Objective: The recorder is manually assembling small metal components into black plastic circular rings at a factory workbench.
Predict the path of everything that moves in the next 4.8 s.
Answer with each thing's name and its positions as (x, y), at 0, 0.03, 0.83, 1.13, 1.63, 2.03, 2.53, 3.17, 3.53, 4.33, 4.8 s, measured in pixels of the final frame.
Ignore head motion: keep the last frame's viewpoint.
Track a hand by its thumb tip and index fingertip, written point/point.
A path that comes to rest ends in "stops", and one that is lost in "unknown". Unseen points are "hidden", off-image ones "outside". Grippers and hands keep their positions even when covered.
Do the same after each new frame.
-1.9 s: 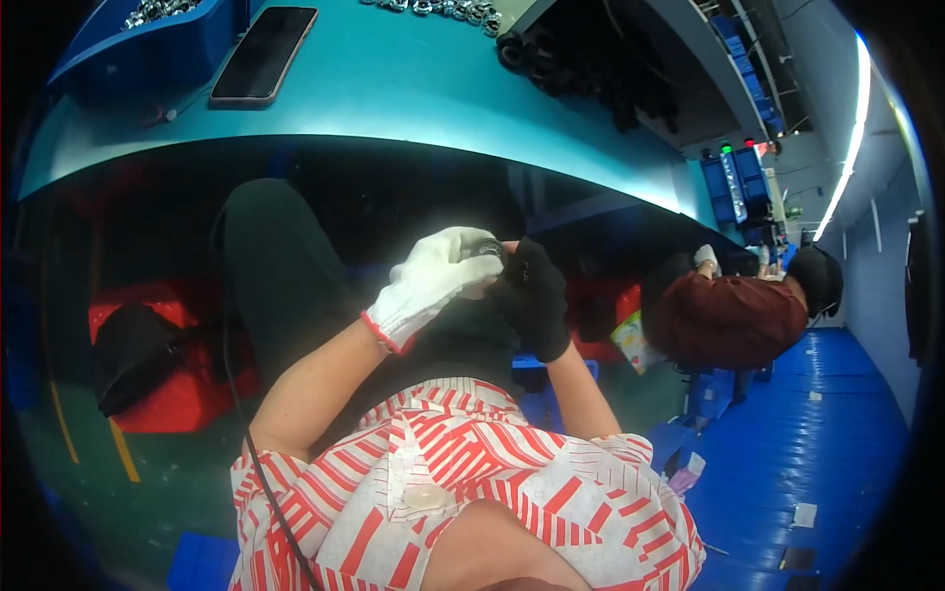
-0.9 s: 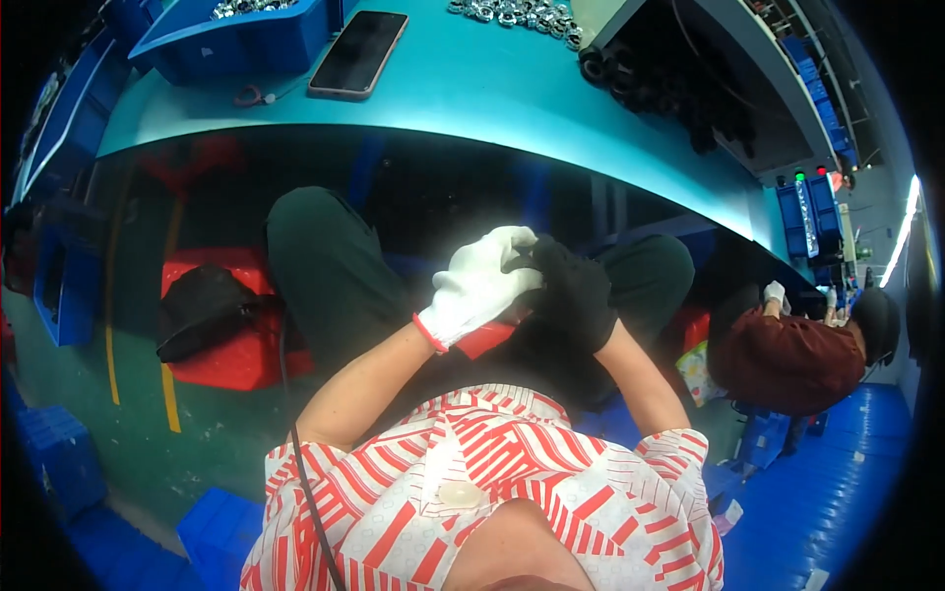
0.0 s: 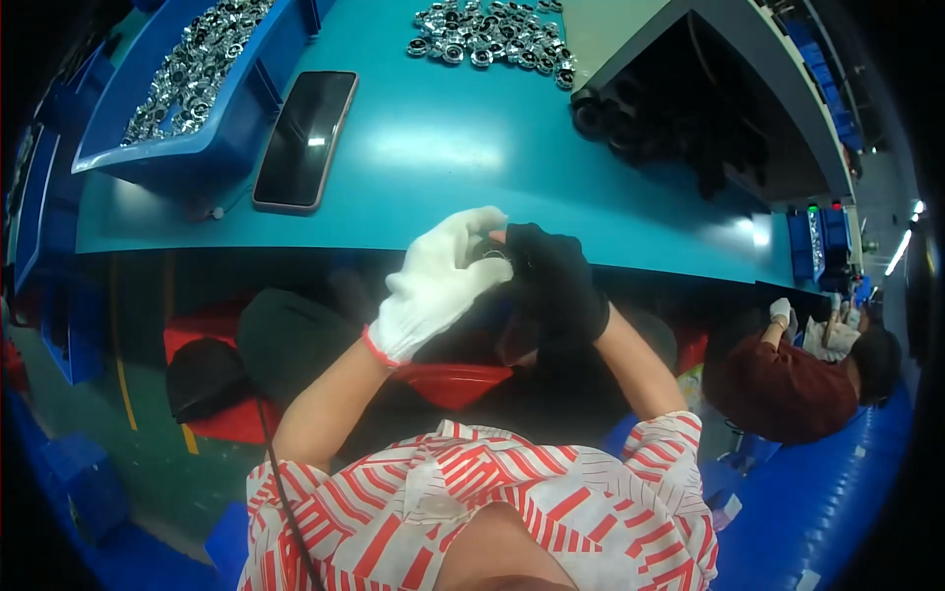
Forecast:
black ring with chrome insert: (493, 259) (498, 257) (517, 304) (486, 323) (493, 308) (496, 313) (489, 320) (493, 322) (489, 322) (504, 313) (500, 318)
left hand: (503, 265)/(497, 215) (503, 268)/(498, 219) (524, 309)/(526, 282) (498, 313)/(495, 303) (494, 313)/(492, 320) (500, 321)/(495, 319) (494, 324)/(490, 317) (499, 323)/(493, 328) (497, 326)/(491, 325) (487, 315)/(486, 308) (489, 315)/(487, 298)
right hand: (494, 282)/(496, 236) (494, 284)/(497, 239) (517, 328)/(516, 278) (496, 328)/(486, 287) (491, 332)/(496, 292) (495, 327)/(502, 291) (494, 341)/(494, 303) (498, 333)/(501, 304) (499, 341)/(494, 303) (513, 294)/(506, 331) (510, 297)/(510, 328)

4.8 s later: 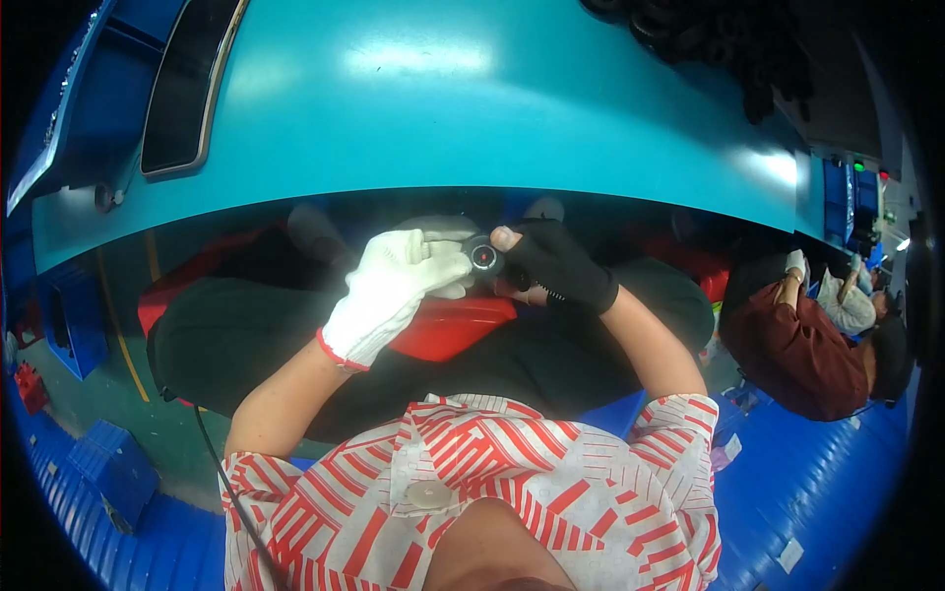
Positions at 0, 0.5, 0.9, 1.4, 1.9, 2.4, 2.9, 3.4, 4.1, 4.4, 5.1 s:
black plastic ring: hidden outside outside (487, 244) (490, 249) (482, 241) (475, 245) (481, 236) (494, 242) (483, 227) (482, 237)
chrome metal hub: hidden hidden hidden hidden hidden hidden hidden outside outside (519, 43) (495, 243)
left hand: (466, 257)/(466, 230) (440, 234)/(446, 225) (476, 244)/(478, 238) (485, 283)/(486, 213) (488, 279)/(480, 223) (461, 248)/(469, 225) (464, 244)/(469, 225) (472, 235)/(476, 211) (486, 237)/(490, 210) (468, 223)/(481, 209) (476, 240)/(481, 211)
right hand: (497, 229)/(498, 266) (506, 279)/(499, 264) (611, 9)/outside (525, 223)/(498, 243) (527, 232)/(496, 241) (489, 272)/(505, 210) (529, 207)/(534, 172) outside outside (518, 53)/(521, 31) (512, 263)/(514, 241)

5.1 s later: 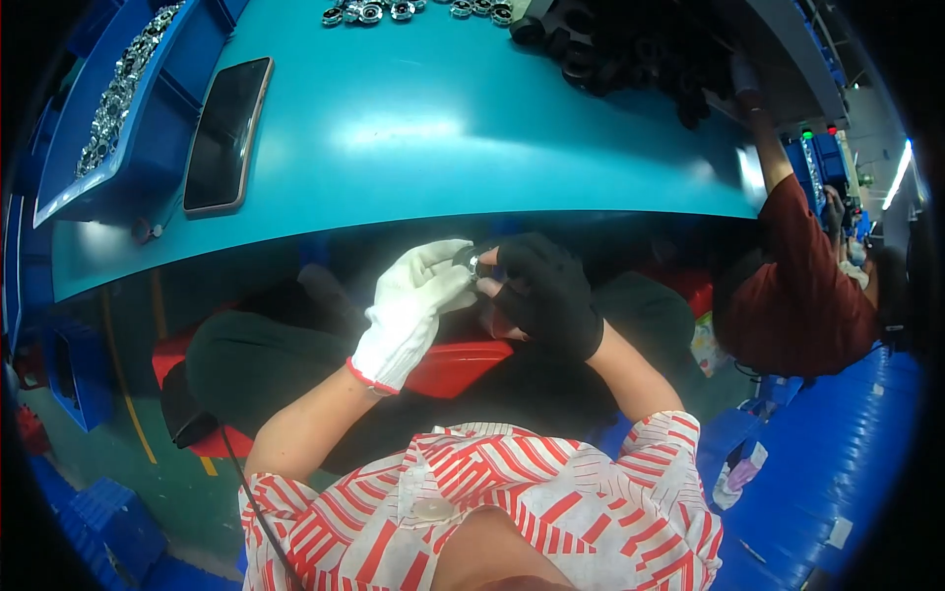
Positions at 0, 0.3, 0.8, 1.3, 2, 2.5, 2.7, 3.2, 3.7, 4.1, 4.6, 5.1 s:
black plastic ring: (467, 266) (465, 268) (467, 273) (462, 279) (467, 277) (463, 280) (451, 282) (461, 285) (465, 283) (461, 287) (469, 280) (479, 266)
chrome metal hub: (477, 267) (473, 269) (474, 277) (471, 276) (466, 274) (456, 280) (453, 282) (459, 283) (465, 283) (463, 287) (470, 280) (479, 265)
left hand: (462, 268)/(464, 247) (475, 278)/(457, 249) (476, 284)/(462, 257) (473, 281)/(461, 268) (473, 279)/(470, 282) (473, 282)/(461, 280) (461, 290)/(451, 291) (475, 295)/(457, 296) (467, 292)/(454, 292) (465, 293)/(452, 293) (472, 289)/(466, 284) (447, 271)/(450, 259)
right hand: (493, 283)/(491, 262) (495, 285)/(483, 258) (482, 282)/(482, 254) (472, 291)/(474, 263) (473, 293)/(475, 249) (469, 299)/(470, 258) (465, 311)/(464, 263) (468, 304)/(467, 266) (467, 301)/(467, 261) (466, 309)/(460, 271) (473, 304)/(468, 261) (474, 292)/(481, 264)

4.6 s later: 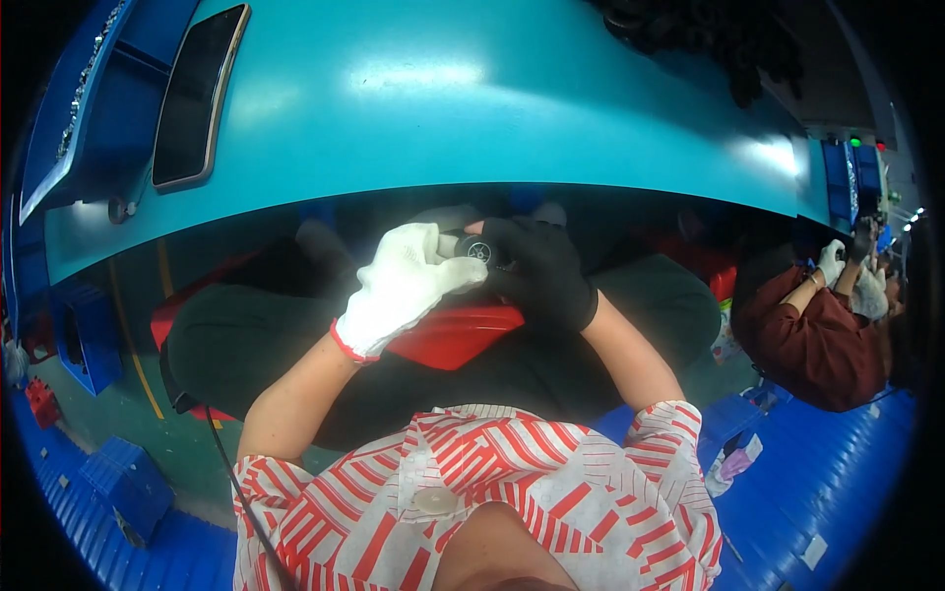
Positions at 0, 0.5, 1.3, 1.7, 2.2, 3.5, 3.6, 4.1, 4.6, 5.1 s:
black plastic ring: (477, 253) (490, 237) (488, 254) hidden hidden hidden hidden hidden hidden hidden
chrome metal hub: (478, 253) (490, 235) (489, 255) hidden hidden hidden hidden hidden hidden hidden
black plastic ring: hidden hidden hidden hidden (595, 13) (479, 244) (481, 243) (476, 252) (476, 272) (476, 271)
left hand: (480, 265)/(473, 256) (453, 240)/(457, 225) (470, 256)/(470, 246) (438, 222)/(431, 187) (471, 237)/(473, 226) (481, 273)/(476, 216) (477, 265)/(475, 214) (464, 250)/(468, 227) (486, 272)/(501, 258) (490, 269)/(504, 262)
right hand: (480, 279)/(477, 231) (482, 266)/(492, 233) (507, 232)/(477, 233) (506, 220)/(500, 229) (595, 34)/(586, 3) (499, 270)/(499, 222) (498, 269)/(498, 222) (488, 282)/(483, 232) (480, 305)/(488, 240) (481, 302)/(493, 237)

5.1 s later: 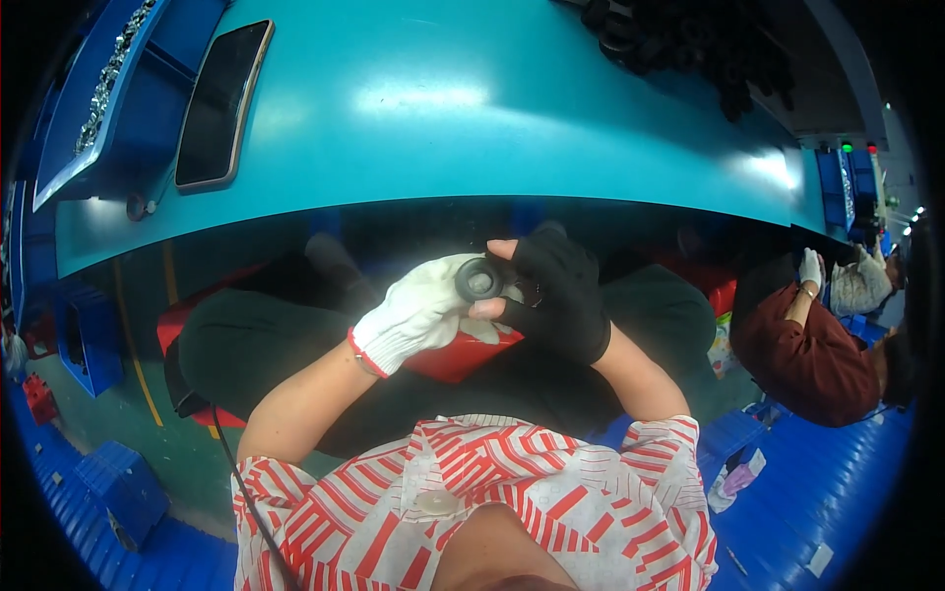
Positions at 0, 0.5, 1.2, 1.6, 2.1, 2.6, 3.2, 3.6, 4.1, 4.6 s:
black plastic ring: (478, 281) (479, 275) (472, 252) (477, 248) (479, 249) (485, 259) (470, 266) (472, 272) (471, 261) (475, 263)
chrome metal hub: hidden hidden outside (458, 16) (502, 238) (501, 263) (474, 273) (478, 277) (476, 268) (475, 260)
left hand: (492, 279)/(506, 273) (480, 272)/(491, 244) (468, 252)/(476, 230) (469, 247)/(478, 233) (474, 264)/(478, 232) (490, 278)/(488, 240) (487, 276)/(465, 241) (487, 285)/(476, 250) (484, 269)/(472, 250) (478, 267)/(474, 241)
right hand: (483, 309)/(494, 247) (514, 273)/(509, 238) outside (460, 18)/(468, 9) (513, 258)/(511, 218) (511, 282)/(509, 249) (488, 283)/(486, 244) (491, 280)/(490, 252) (488, 277)/(491, 251) (483, 291)/(484, 242)

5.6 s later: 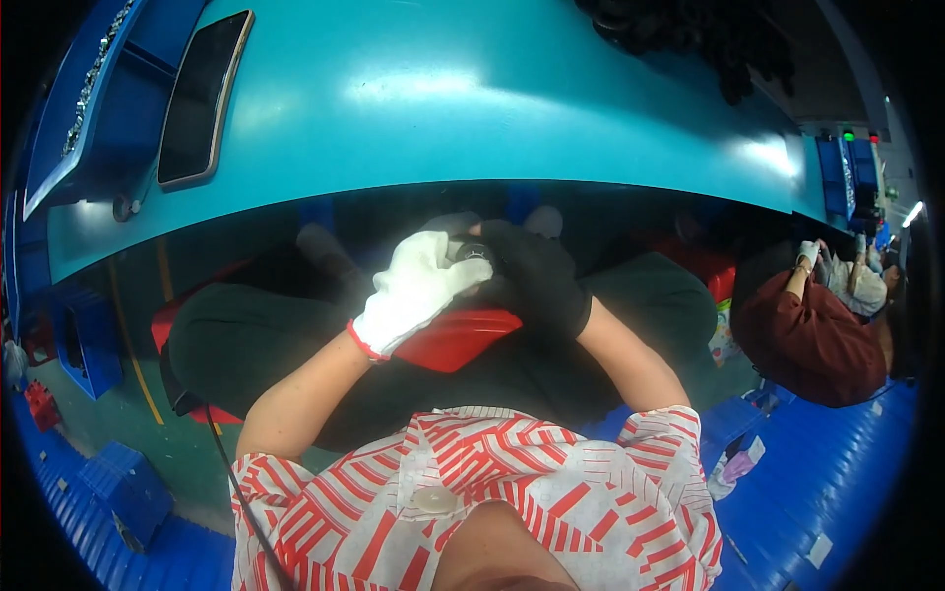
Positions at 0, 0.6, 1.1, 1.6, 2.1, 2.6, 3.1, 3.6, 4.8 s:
black plastic ring: (472, 257) (466, 254) (468, 261) (475, 262) (478, 260) (483, 241) (488, 240) (491, 232) hidden
chrome metal hub: (475, 257) (469, 254) (473, 258) (478, 263) (480, 260) (483, 241) (488, 240) (491, 232) hidden
left hand: (482, 267)/(475, 261) (477, 269)/(467, 261) (478, 267)/(462, 263) (480, 269)/(473, 249) (479, 267)/(480, 242) (464, 229)/(478, 217) (461, 235)/(464, 243) (453, 233)/(449, 213) (441, 219)/(458, 213)
right hand: (477, 279)/(482, 239) (473, 284)/(476, 241) (470, 290)/(470, 247) (480, 278)/(475, 237) (474, 283)/(476, 235) (485, 273)/(489, 223) (511, 234)/(491, 229) (504, 226)/(504, 240) (502, 273)/(501, 205)

